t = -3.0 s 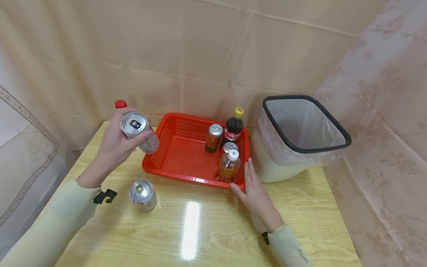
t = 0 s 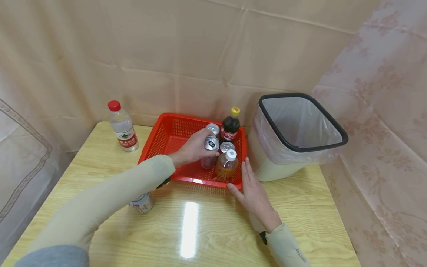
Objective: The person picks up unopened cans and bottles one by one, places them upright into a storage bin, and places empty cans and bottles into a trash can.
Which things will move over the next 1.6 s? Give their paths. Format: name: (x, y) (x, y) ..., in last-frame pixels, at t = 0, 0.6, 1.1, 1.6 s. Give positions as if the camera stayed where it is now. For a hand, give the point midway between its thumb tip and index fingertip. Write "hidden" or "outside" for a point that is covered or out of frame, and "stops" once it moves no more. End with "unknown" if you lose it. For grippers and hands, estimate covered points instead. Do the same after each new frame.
left hand: (218, 146) (217, 145) (216, 140) (211, 131)

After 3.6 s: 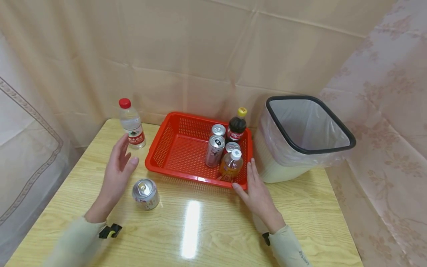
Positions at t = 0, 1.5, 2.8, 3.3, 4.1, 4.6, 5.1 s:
short silver can with gold tab: (146, 194) (147, 193) (147, 183) (164, 173) (192, 154) (208, 156) (211, 160)
left hand: (134, 144) (154, 185) (155, 175) (174, 168) (202, 151) (216, 152) (218, 154)

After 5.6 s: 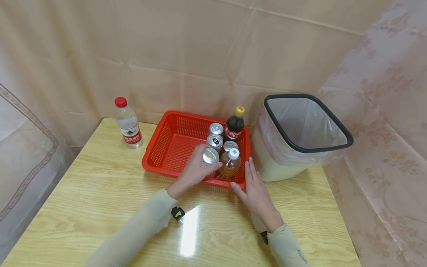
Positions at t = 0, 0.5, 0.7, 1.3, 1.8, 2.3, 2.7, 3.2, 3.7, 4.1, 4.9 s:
left hand: (217, 156) (219, 161) (217, 162) (216, 164) (208, 156) (183, 144) (156, 126) (127, 114) (124, 104) (125, 104) (131, 110)

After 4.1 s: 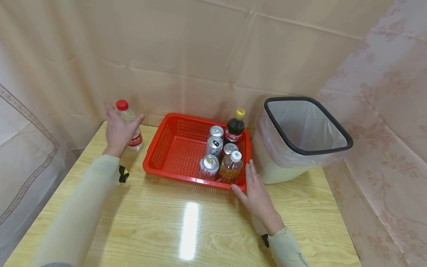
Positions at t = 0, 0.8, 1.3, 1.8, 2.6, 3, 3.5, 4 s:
clear water bottle with red cap: (130, 126) (130, 128) (128, 122) (124, 113) (146, 120) (170, 136) (188, 151) (191, 155)
left hand: (126, 107) (132, 112) (129, 109) (126, 100) (154, 106) (178, 125) (196, 142) (199, 147)

